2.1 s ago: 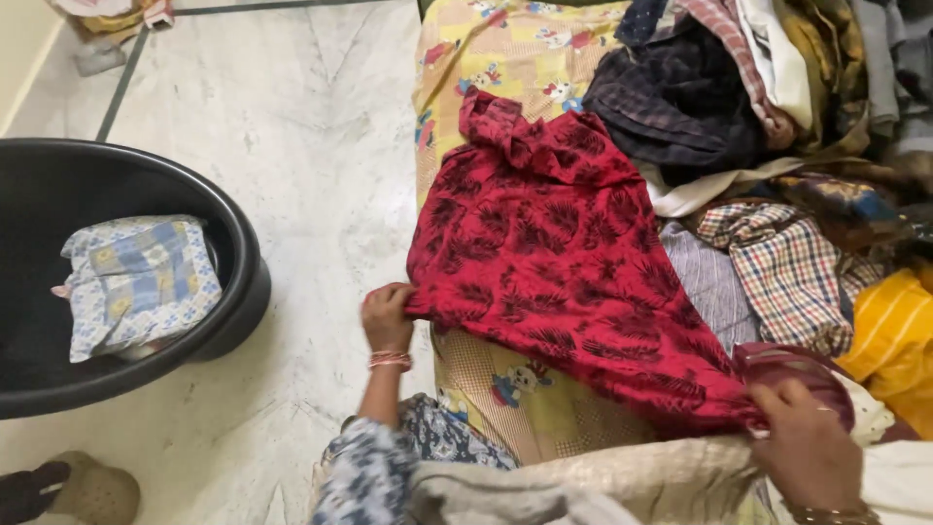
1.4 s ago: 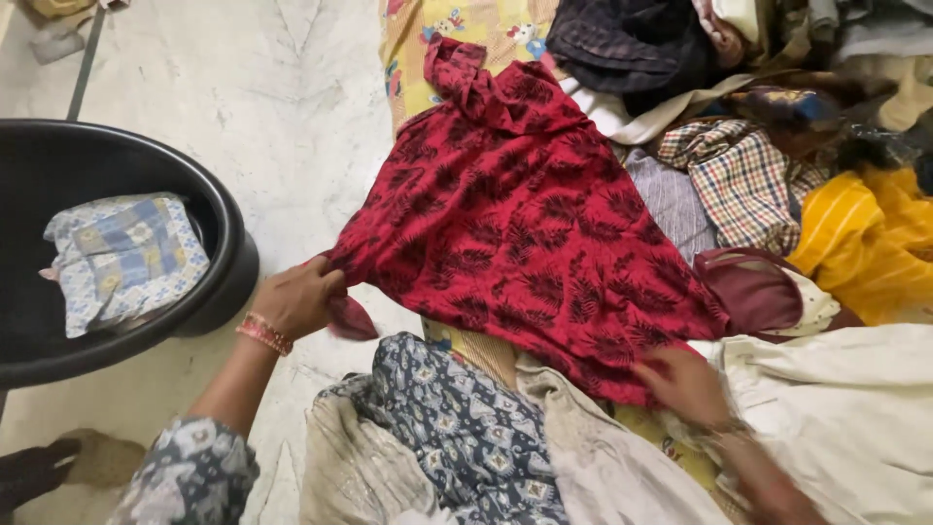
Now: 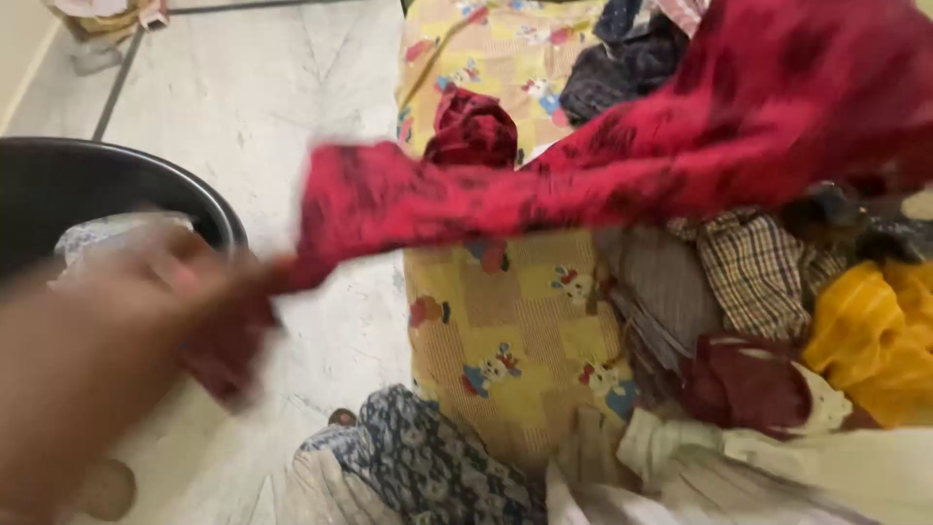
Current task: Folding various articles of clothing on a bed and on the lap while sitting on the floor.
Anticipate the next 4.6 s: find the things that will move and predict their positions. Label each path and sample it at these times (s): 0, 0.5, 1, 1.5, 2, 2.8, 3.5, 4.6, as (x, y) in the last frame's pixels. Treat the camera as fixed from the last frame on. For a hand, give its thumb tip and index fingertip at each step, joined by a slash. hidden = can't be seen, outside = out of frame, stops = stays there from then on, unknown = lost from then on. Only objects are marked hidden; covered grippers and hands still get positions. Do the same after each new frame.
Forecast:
red leaf-print shirt: (583, 175) (624, 295) (618, 295) (607, 257) (617, 257) (627, 294) (617, 291) (661, 273)
left hand: (242, 269)/(245, 294) (465, 487)/(471, 465) (420, 477)/(414, 497) (389, 240)/(396, 242) (414, 329)/(421, 328) (418, 349)/(424, 339) (430, 313)/(398, 298) (482, 227)/(504, 212)
right hand: (881, 120)/(847, 118) (860, 382)/(858, 383) (842, 397)/(841, 392) (927, 309)/(908, 294) (817, 322)/(909, 289) (887, 388)/(886, 393) (816, 351)/(845, 330) (569, 234)/(542, 243)

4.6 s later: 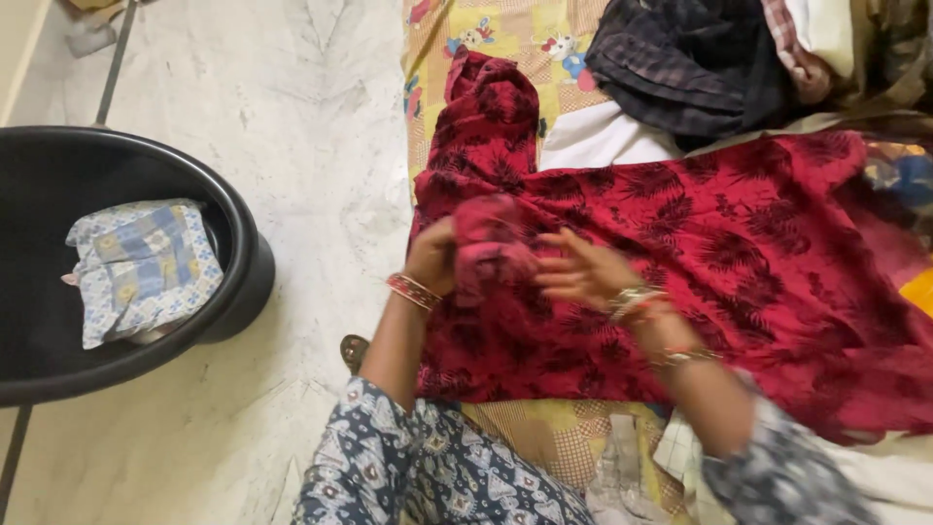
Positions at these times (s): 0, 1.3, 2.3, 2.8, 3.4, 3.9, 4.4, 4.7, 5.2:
red leaf-print shirt: (671, 270) (648, 278) (624, 279) (643, 270) (624, 294) (639, 296) (637, 303) (629, 297) (622, 294)
left hand: (467, 229)/(492, 208) (444, 229)/(436, 229) (406, 188)/(400, 166) (433, 320)/(401, 302) (403, 342)/(377, 318) (481, 356)/(468, 302) (479, 358)/(466, 302) (480, 358)/(467, 304) (445, 268)/(432, 265)
right hand: (566, 227)/(537, 236) (510, 290)/(515, 256) (840, 326)/(844, 294) (893, 398)/(932, 404) (906, 405)/outside (888, 242)/(892, 249) (920, 282)/outside (804, 166)/(837, 152) (832, 192)/(857, 158)

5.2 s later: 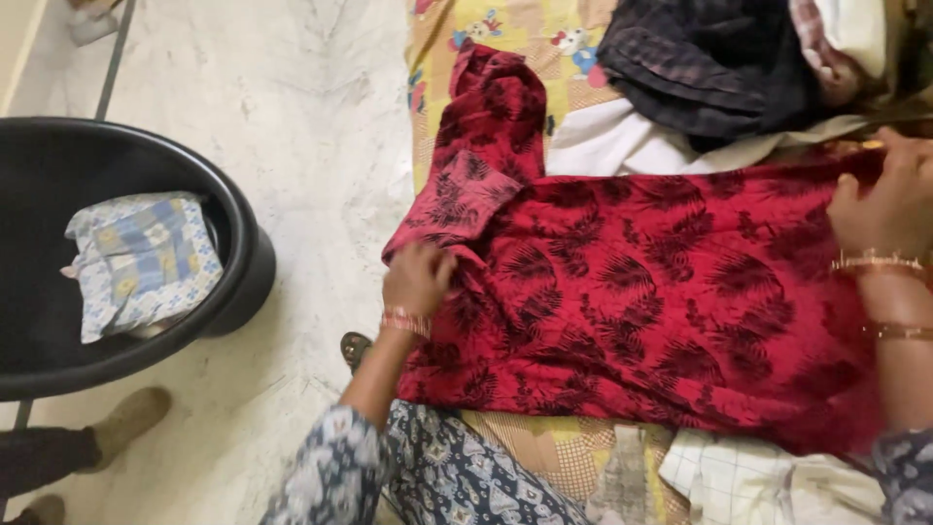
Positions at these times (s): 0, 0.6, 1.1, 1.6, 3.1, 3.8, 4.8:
red leaf-print shirt: (634, 292) (616, 283) (636, 279) (638, 270) (644, 273) (631, 293) (640, 299)
left hand: (453, 260)/(440, 257) (434, 185)/(424, 186) (545, 369)/(546, 364) (469, 257)/(457, 266) (514, 290)/(520, 272) (521, 336)/(518, 277) (464, 193)/(445, 165)
right hand: (858, 192)/(888, 156) (777, 183)/(795, 168) (561, 318)/(558, 301) (698, 339)/(693, 318) (790, 323)/(794, 325) (813, 372)/(838, 347) (836, 220)/(854, 169)

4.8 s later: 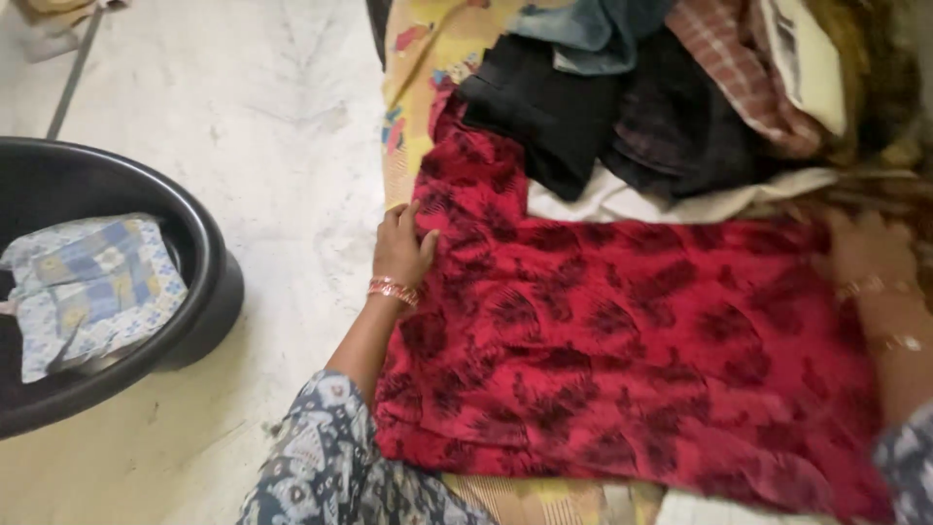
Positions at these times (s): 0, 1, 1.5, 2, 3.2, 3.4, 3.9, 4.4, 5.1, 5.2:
red leaf-print shirt: (620, 343) (621, 345) (612, 369) (630, 383) (605, 380) (598, 400) (619, 383) (607, 341) (609, 367) (618, 373)
left hand: (435, 232)/(414, 203) (389, 185)/(394, 177) (424, 251)/(385, 221) (418, 224)/(378, 220) (357, 398)/(360, 408) (355, 336)/(328, 308) (398, 294)/(388, 283) (326, 249)/(317, 242) (427, 438)/(426, 366) (414, 424)/(414, 383)
right hand: (805, 260)/(820, 211) (809, 263)/(822, 251) (853, 354)/(855, 340) (849, 380)/(848, 364) (869, 381)/(857, 364) (862, 344)/(850, 335) (815, 293)/(843, 295) (634, 256)/(657, 219) (592, 380)/(589, 377) (636, 404)/(632, 372)

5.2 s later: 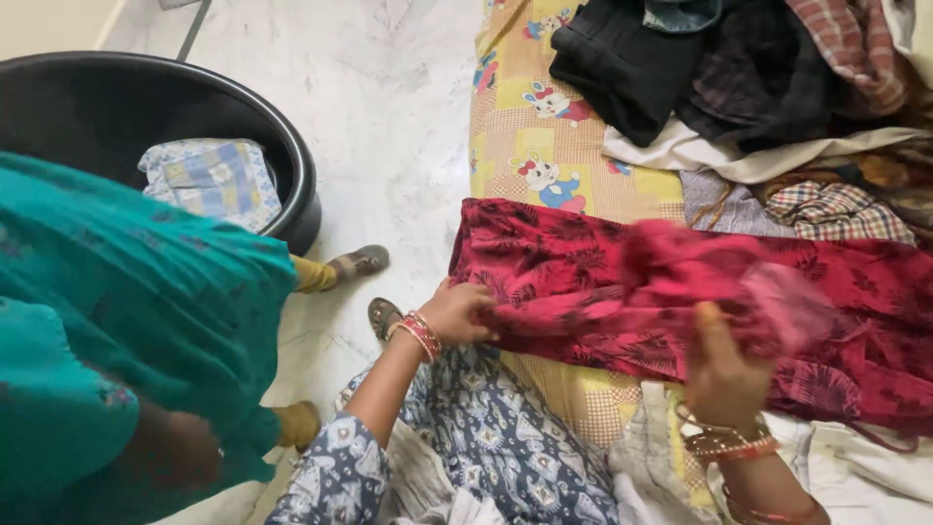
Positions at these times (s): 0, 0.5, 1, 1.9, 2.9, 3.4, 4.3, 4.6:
red leaf-print shirt: (685, 306) (685, 316) (679, 336) (669, 327) (690, 332) (688, 326) (682, 335) (598, 315)
left hand: (493, 338)/(496, 306) (498, 335)/(482, 326) (516, 280)/(506, 277) (556, 341)/(558, 296) (607, 361)/(605, 303) (698, 390)/(679, 326) (818, 421)/(818, 399) (599, 347)/(599, 344)
right hand: (699, 333)/(700, 302) (848, 310)/(849, 300) (777, 326)/(783, 317) (701, 317)/(710, 286) (897, 409)/outside (875, 401)/(896, 414) (895, 337)/(875, 331) (682, 244)/(700, 241)

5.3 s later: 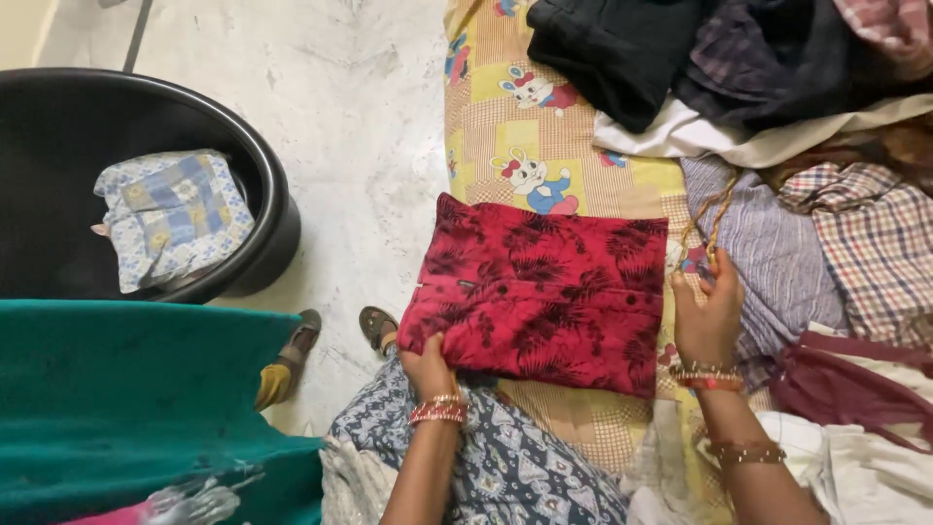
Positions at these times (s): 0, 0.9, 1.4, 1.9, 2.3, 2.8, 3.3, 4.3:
red leaf-print shirt: (539, 296) (539, 306) (536, 292) (552, 233) (538, 220) (538, 220) (538, 220) (557, 228)
left hand: (440, 334)/(415, 323) (485, 278)/(455, 247) (473, 265)/(434, 236) (473, 208)/(439, 176) (552, 236)/(546, 198) (519, 240)/(488, 194) (528, 222)/(519, 181) (456, 245)/(436, 241)
right hand: (673, 279)/(717, 249) (592, 287)/(616, 251) (612, 272)/(631, 237) (650, 225)/(687, 180) (545, 232)/(552, 197) (613, 231)/(636, 194) (550, 211)/(566, 171) (673, 241)/(713, 215)

